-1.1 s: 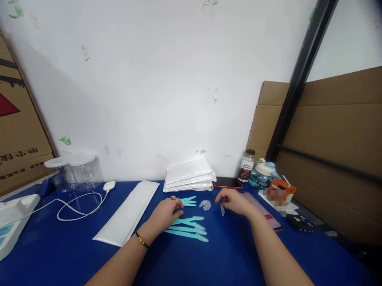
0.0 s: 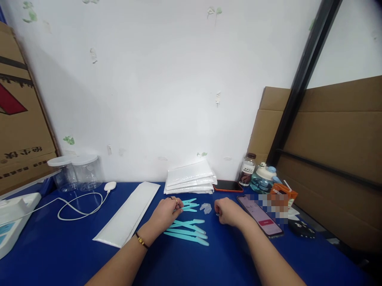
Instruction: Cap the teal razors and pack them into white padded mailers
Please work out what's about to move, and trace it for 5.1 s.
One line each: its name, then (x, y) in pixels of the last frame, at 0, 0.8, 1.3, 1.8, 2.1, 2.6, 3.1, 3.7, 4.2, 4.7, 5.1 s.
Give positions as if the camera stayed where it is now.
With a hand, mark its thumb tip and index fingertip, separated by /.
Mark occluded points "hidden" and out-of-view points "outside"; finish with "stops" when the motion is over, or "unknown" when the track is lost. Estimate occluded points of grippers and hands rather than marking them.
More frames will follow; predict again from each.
teal razor: (185, 210) (186, 209) (187, 209) (188, 210) (188, 208) (188, 228) (188, 228) (188, 228) hidden hidden hidden
teal razor: hidden hidden hidden hidden hidden (184, 210) (185, 212) (189, 203) (188, 218) stops
clear razor cap: (214, 209) (202, 202) (202, 206) (202, 205) (201, 207) (203, 232) (203, 232) (203, 232) hidden hidden hidden
clear razor cap: hidden hidden hidden hidden hidden (204, 206) (203, 205) (201, 198) (200, 219) (199, 216) (199, 216)
right hand: (225, 219)/(219, 216) (205, 205)/(204, 206) (205, 204)/(202, 206) (206, 206)/(204, 208) (204, 208)/(204, 210) (210, 203)/(206, 203) (206, 205)/(205, 205) (203, 198)/(206, 198) (210, 197)/(209, 198) (210, 207)/(209, 207) (205, 206)/(207, 206)

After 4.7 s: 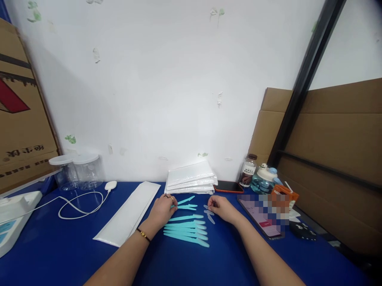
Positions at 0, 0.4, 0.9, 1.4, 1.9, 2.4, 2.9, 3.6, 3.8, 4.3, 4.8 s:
bunch of teal razors: (187, 230) (187, 230) (187, 230) (187, 230) (187, 230) (187, 230) (187, 230) (192, 226) (195, 225) (201, 214) (211, 203)
teal razor: (183, 207) (186, 205) (189, 208) (190, 219) (190, 219) (190, 219) (190, 219) hidden hidden hidden hidden
teal razor: (185, 201) (185, 201) (185, 201) (185, 201) (185, 201) (182, 200) (189, 209) (194, 210) hidden hidden hidden
clear razor cap: (207, 207) (203, 204) (201, 208) (203, 223) (203, 223) hidden hidden hidden hidden hidden hidden
clear razor cap: (209, 212) (209, 212) (208, 212) (208, 213) (203, 210) (200, 212) (200, 212) hidden hidden hidden hidden
clear razor cap: (211, 219) (211, 219) (211, 219) (211, 219) (211, 219) (211, 219) (207, 208) (202, 209) hidden hidden hidden
left hand: (176, 208)/(177, 207) (178, 205)/(179, 206) (183, 208)/(183, 209) (177, 207)/(179, 206) (178, 210)/(179, 211) (180, 206)/(179, 204) (177, 207)/(177, 211) (191, 241)/(192, 207) (192, 240)/(193, 219) (191, 221)/(192, 214) (217, 208)/(216, 202)
right hand: (210, 208)/(210, 207) (205, 206)/(207, 207) (202, 209)/(203, 210) (214, 213)/(211, 213) (208, 210)/(206, 212) (209, 211)/(208, 212) (213, 210)/(211, 211) (209, 205)/(206, 206) (209, 201)/(207, 203) (206, 193)/(199, 199) (211, 208)/(208, 183)

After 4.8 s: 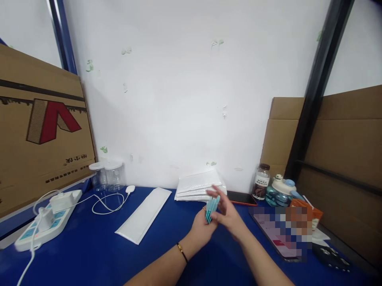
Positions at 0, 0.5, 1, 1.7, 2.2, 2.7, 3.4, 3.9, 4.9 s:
white padded mailer: (145, 214) (142, 213) (151, 216) (148, 207) (171, 216) (184, 215) (187, 220) (185, 224) (180, 230)
bunch of teal razors: (211, 209) (217, 213) (223, 211) (222, 212) (199, 192) (219, 176) (214, 172) (205, 172) hidden
left hand: (220, 216)/(220, 210) (171, 208)/(157, 191) (156, 206)/(151, 191) (153, 205)/(155, 189) (167, 222)/(187, 197) (181, 234)/(199, 212) (177, 246)/(199, 225) (178, 247)/(204, 217) (180, 212)/(201, 226)
right hand: (212, 213)/(212, 190) (208, 205)/(206, 203) (212, 202)/(210, 203) (209, 204)/(208, 204) (193, 199)/(193, 200) (209, 179)/(207, 180) (213, 155)/(210, 164) (192, 171)/(190, 176) (202, 214)/(192, 194)

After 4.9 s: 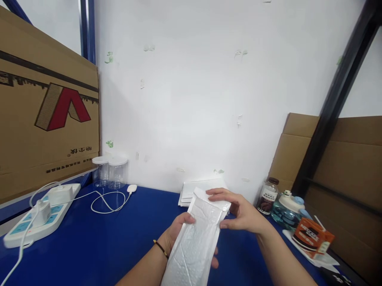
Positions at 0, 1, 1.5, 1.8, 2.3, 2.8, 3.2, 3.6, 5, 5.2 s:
white padded mailer: (197, 241) (207, 186) (209, 185) (205, 185) (176, 180) (174, 180) (175, 180) (173, 182) (201, 207) (201, 210)
stack of white padded mailers: (197, 191) (207, 198) (206, 198) (202, 197) (175, 192) (176, 191) (177, 193) (177, 194) (194, 188) (194, 188)
left hand: (194, 220)/(216, 239) (182, 191)/(176, 187) unknown
right hand: (223, 226)/(212, 202) (226, 179)/(228, 181) (231, 213)/(226, 208) (222, 215)/(213, 204) (196, 211)/(189, 201) (196, 175)/(192, 175) (192, 182)/(187, 183) (190, 184)/(185, 183) (225, 209)/(229, 198) (228, 212)/(225, 201)

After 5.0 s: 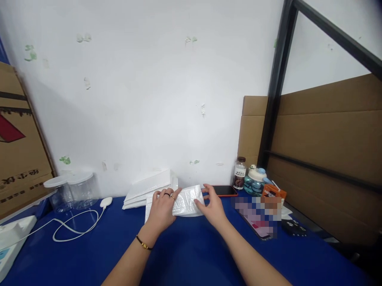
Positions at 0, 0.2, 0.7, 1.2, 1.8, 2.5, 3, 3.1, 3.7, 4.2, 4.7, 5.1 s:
white padded mailer: (176, 203) (178, 206) (177, 195) (175, 189) (138, 205) (123, 221) (112, 232) (115, 234) (135, 222) stops
bunch of teal razors: hidden hidden hidden (204, 212) (194, 219) (184, 223) (181, 227) (182, 229) (185, 245) (188, 239) stops
teal razor: hidden hidden hidden hidden hidden hidden hidden hidden hidden (195, 237) (190, 211) (187, 212)
left hand: (169, 213)/(180, 189) (172, 216)/(181, 192) (177, 193)/(189, 187) (176, 188)/(186, 182) (136, 207)/(152, 195) unknown
right hand: (199, 199)/(202, 187) (203, 200)/(200, 191) (201, 197)/(195, 197) (198, 199)/(198, 207) (203, 201)/(206, 210) (194, 209)/(195, 213) (190, 232)/(185, 217) (193, 235)/(186, 221) (195, 234)/(190, 218) (203, 208)/(201, 208) (203, 210)/(203, 213) (206, 215)/(206, 214)

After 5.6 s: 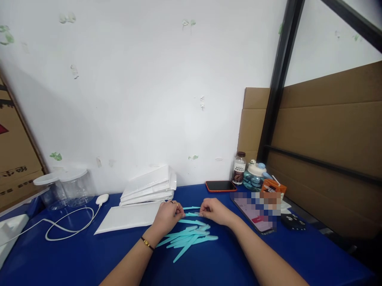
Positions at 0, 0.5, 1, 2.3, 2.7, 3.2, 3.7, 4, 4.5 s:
teal razor: (192, 222) (191, 222) (185, 212) (190, 212) hidden hidden hidden hidden hidden
teal razor: hidden hidden hidden (195, 232) (188, 215) (190, 218) hidden hidden hidden
teal razor: hidden hidden hidden hidden (190, 233) (193, 227) (188, 219) (190, 218) hidden
teal razor: hidden hidden hidden hidden hidden (188, 239) (188, 239) (192, 231) (189, 218)
left hand: (184, 215)/(182, 216) (187, 223)/(185, 221) (182, 214)/(181, 211) (191, 233)/(188, 228) (183, 219)/(183, 222) (188, 231)/(186, 229) (181, 220)/(182, 216) (187, 235)/(185, 234) (184, 236)/(181, 229)
right hand: (202, 214)/(202, 216) (200, 224)/(201, 222) (209, 209)/(209, 210) (205, 236)/(205, 229) (208, 216)/(209, 215) (204, 230)/(205, 226) (206, 221)/(206, 219) (202, 234)/(204, 232) (204, 222)/(204, 221)

